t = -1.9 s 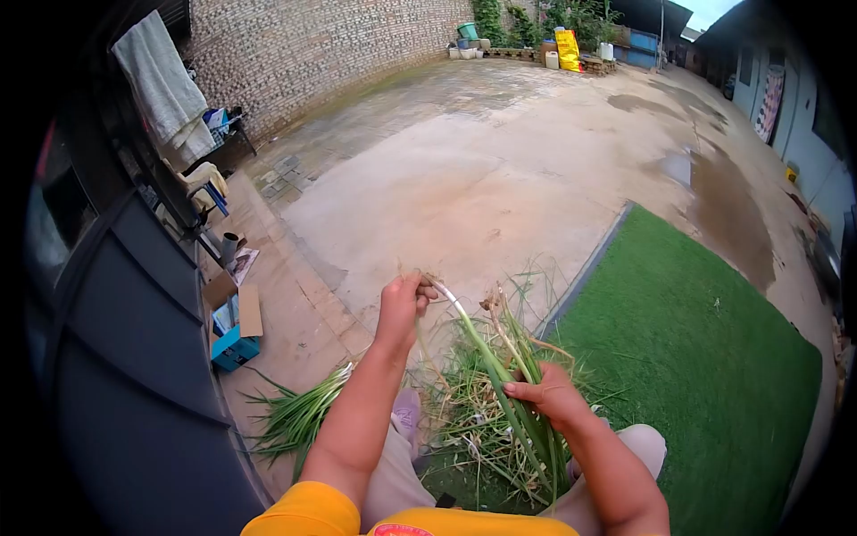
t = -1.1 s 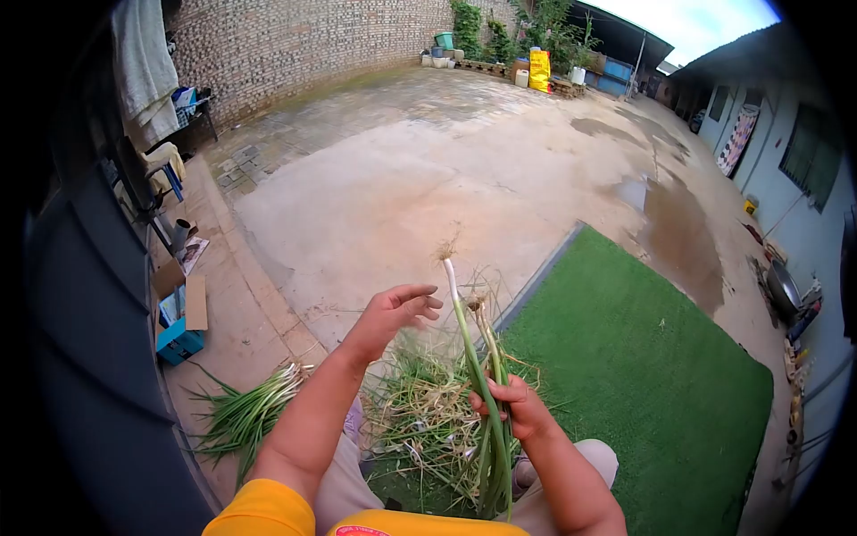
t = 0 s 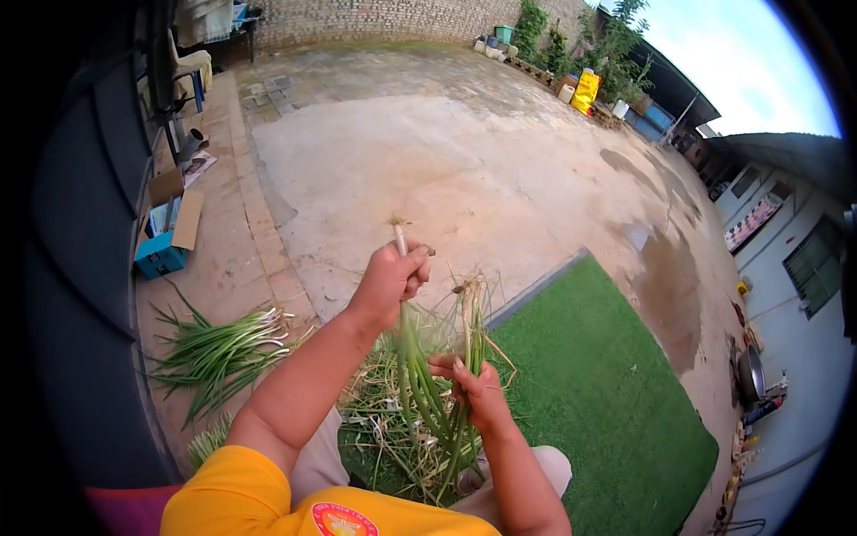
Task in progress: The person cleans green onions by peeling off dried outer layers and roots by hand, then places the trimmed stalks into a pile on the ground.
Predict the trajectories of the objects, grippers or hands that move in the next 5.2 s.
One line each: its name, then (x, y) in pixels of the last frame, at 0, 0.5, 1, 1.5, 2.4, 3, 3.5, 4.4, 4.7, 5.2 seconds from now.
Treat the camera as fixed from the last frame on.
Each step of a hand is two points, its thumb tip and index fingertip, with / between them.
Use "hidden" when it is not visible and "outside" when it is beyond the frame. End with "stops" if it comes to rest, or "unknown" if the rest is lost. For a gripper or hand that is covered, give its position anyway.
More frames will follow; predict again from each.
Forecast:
thick green onion: (412, 346) (388, 387) (392, 332) (428, 386) (424, 362) (415, 339) (408, 367) (394, 324) (367, 332) (409, 323)
green onion: (469, 355) (474, 368) (492, 382) (481, 394) (455, 372) (471, 380) (457, 377) (469, 381) (497, 392) (475, 382)
slender green onion: (478, 352) (493, 363) (508, 373) (499, 361) (478, 368) (492, 373) (481, 374) (494, 385) (518, 391) (497, 380)
left hand: (423, 250)/(428, 254) (469, 344)/(460, 351) (403, 250)/(404, 255) (480, 337)/(475, 344) (435, 279)/(439, 287) (423, 258)/(426, 268) (451, 292)/(442, 299) (372, 231)/(369, 234) (408, 247)/(405, 250) (385, 230)/(393, 234)
right hand: (454, 362)/(450, 362) (453, 371)/(451, 364) (493, 369)/(487, 375) (486, 363)/(476, 362) (461, 375)/(457, 379) (476, 383)/(466, 389) (465, 387)/(458, 392) (480, 400)/(475, 403) (502, 394)/(497, 400) (478, 386)/(474, 391)

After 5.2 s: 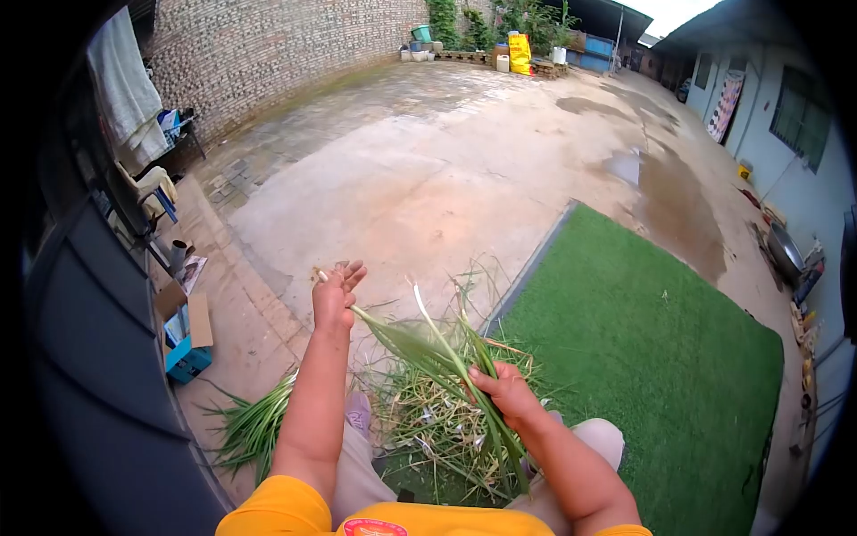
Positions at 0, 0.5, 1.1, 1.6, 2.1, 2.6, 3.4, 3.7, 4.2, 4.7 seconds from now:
thick green onion: (395, 338) (412, 367) (418, 383) (407, 379) (397, 355) (368, 363) (379, 354) (378, 351) (383, 351) (388, 350)
green onion: (463, 371) (419, 357) (424, 376) (414, 380) (406, 356) (372, 363) (383, 354) (384, 352) (389, 351) (395, 351)
slender green onion: (485, 362) (480, 354) (458, 347) (470, 367) (480, 351) (509, 344) (494, 363) (500, 361) (475, 374) (489, 366)
left hand: (341, 265)/(351, 265) (388, 285)/(403, 290) (443, 322)/(440, 327) (438, 330)/(436, 336) (361, 275)/(368, 283) (398, 300)/(397, 293) (404, 283)/(403, 299) (387, 280)/(392, 277) (433, 297)/(430, 303) (387, 271)/(390, 275)
right hand: (467, 373)/(466, 380) (469, 356)/(469, 360) (460, 355)/(463, 340) (463, 359)/(462, 364) (482, 358)/(489, 363) (511, 337)/(505, 343) (485, 356)/(475, 362) (494, 355)/(484, 363) (465, 370)/(456, 379) (481, 360)/(472, 370)

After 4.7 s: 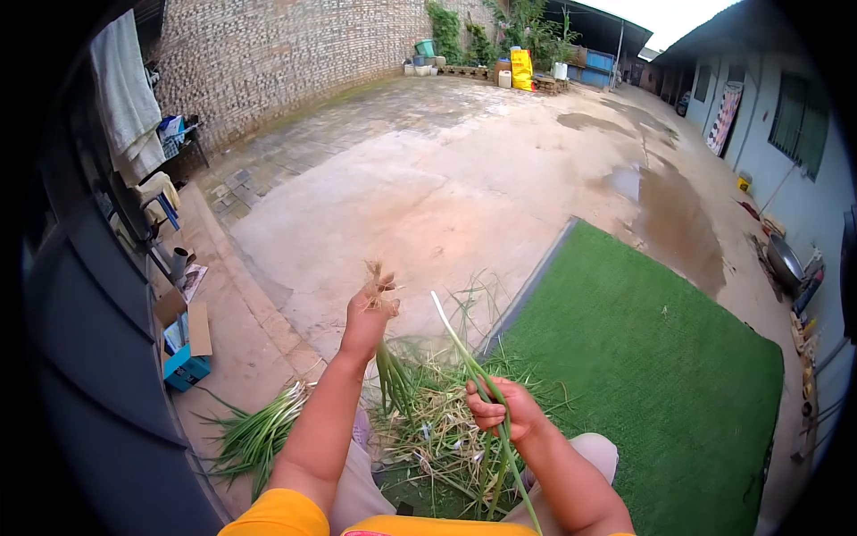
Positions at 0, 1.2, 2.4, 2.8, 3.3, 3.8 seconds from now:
thick green onion: (388, 368) (375, 374) (310, 345) (207, 385) (218, 405) (275, 407)
green onion: (395, 368) (381, 374) (316, 347) (207, 390) (220, 409) hidden
slender green onion: (489, 385) (390, 360) (324, 339) (207, 382) (217, 401) hidden
left hand: (389, 289)/(392, 293) (341, 296)/(357, 299) (238, 299)/(258, 294) (240, 338)/(239, 323) (259, 385)/(261, 382) (316, 416)/(310, 398)
right hand: (481, 379)/(472, 389) (491, 363)/(503, 340) (465, 429)/(469, 406) (472, 441)/(473, 421) (472, 462)/(473, 449) (450, 475)/(454, 467)

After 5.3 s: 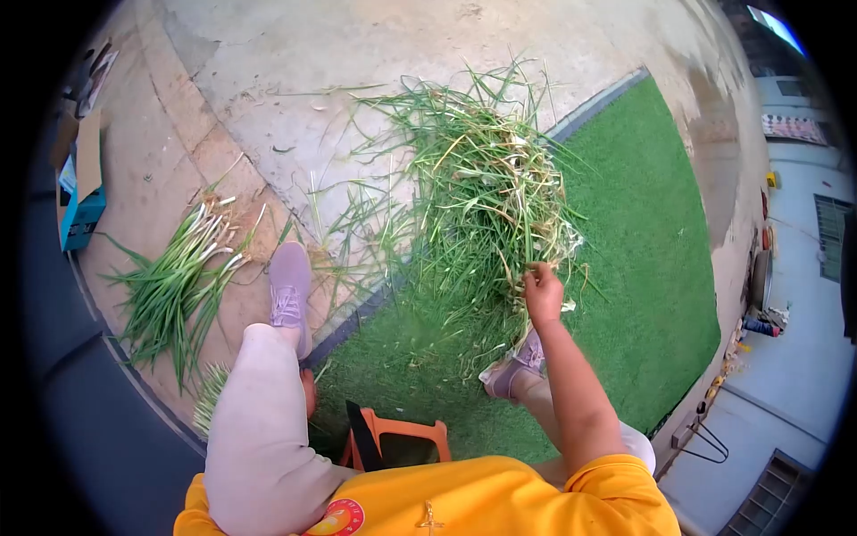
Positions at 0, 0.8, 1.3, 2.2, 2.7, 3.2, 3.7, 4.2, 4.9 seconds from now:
thin green onion with dry skin: hidden hidden hidden hidden hidden hidden hidden (440, 257) outside
heap of onion leaves and peelings: (493, 194) (499, 190) (502, 172) (414, 244) (407, 237) (433, 296) (425, 311) (440, 323) (432, 359)
left hand: (258, 330)/(257, 325) (216, 190)/(222, 185) (456, 122)/(418, 107) (411, 297)/(377, 281) (409, 305)/(370, 281) (403, 293)/(378, 277) (390, 276)/(382, 238) (458, 219)/(444, 225) unknown
right hand: (527, 276)/(530, 270) (535, 289)/(531, 296) (540, 228)/(538, 253) (487, 255)/(482, 248) (398, 149)/(423, 140) (470, 290)/(470, 276) (451, 314)/(460, 303) (458, 323)/(464, 308) (607, 383)/(609, 357)

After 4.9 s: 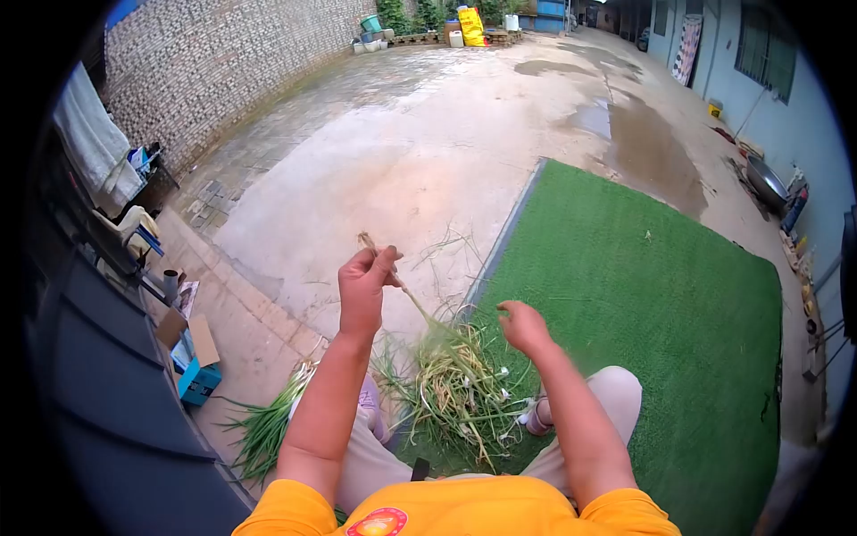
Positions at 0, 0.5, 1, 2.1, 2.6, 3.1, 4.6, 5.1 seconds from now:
thin green onion with dry skin: (423, 312) (427, 317) (434, 308) (422, 314) (439, 305) (433, 314) (438, 304) (458, 306)
left hand: (389, 248)/(395, 253) (429, 295)/(432, 305) (347, 251)/(356, 261) (361, 256)/(366, 271) (425, 279)/(430, 293) (402, 266)/(409, 279) (422, 278)/(414, 291) (406, 266)/(414, 283)
right hand: (501, 320)/(498, 310) (430, 325)/(424, 339) (436, 308)/(430, 323) (428, 313)/(424, 325) (443, 298)/(438, 314) (436, 312)/(429, 328) (436, 305)/(443, 305) (455, 308)/(460, 308)

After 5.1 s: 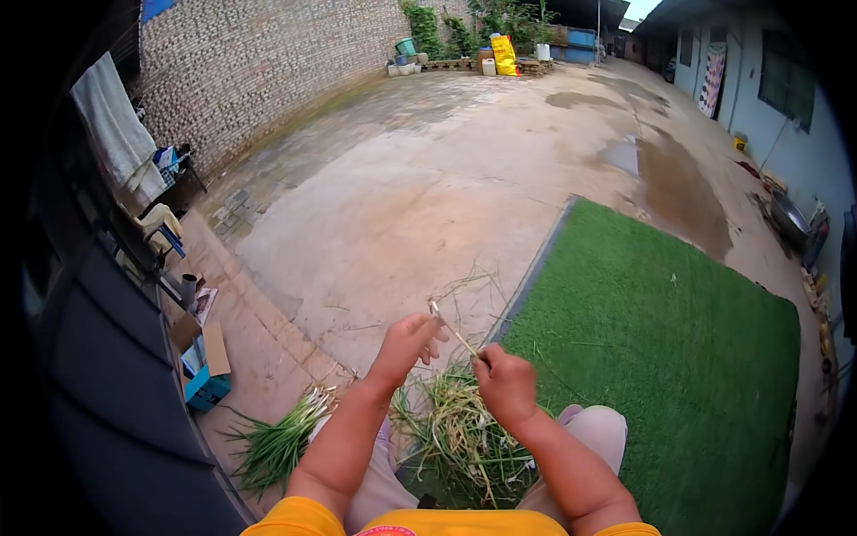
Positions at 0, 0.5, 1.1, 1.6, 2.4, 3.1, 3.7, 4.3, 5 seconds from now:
thin green onion with dry skin: (481, 359) (476, 361) (483, 355) (462, 363) (476, 373) (472, 379) (414, 389) (276, 425) hidden
left hand: (430, 314)/(437, 332) (445, 333)/(442, 335) (384, 302)/(384, 295) (433, 316)/(422, 326) (409, 329)/(400, 334) (409, 373)/(406, 368) (412, 364)/(425, 370) (232, 359)/(232, 357) (389, 435)/(401, 413)
right hand: (477, 361)/(483, 361) (472, 360)/(478, 362) (482, 353)/(476, 363) (459, 363)/(453, 371) (477, 371)/(470, 384) (483, 374)/(479, 388) (432, 391)/(427, 404) (501, 425)/(502, 428) (503, 386)/(501, 388)

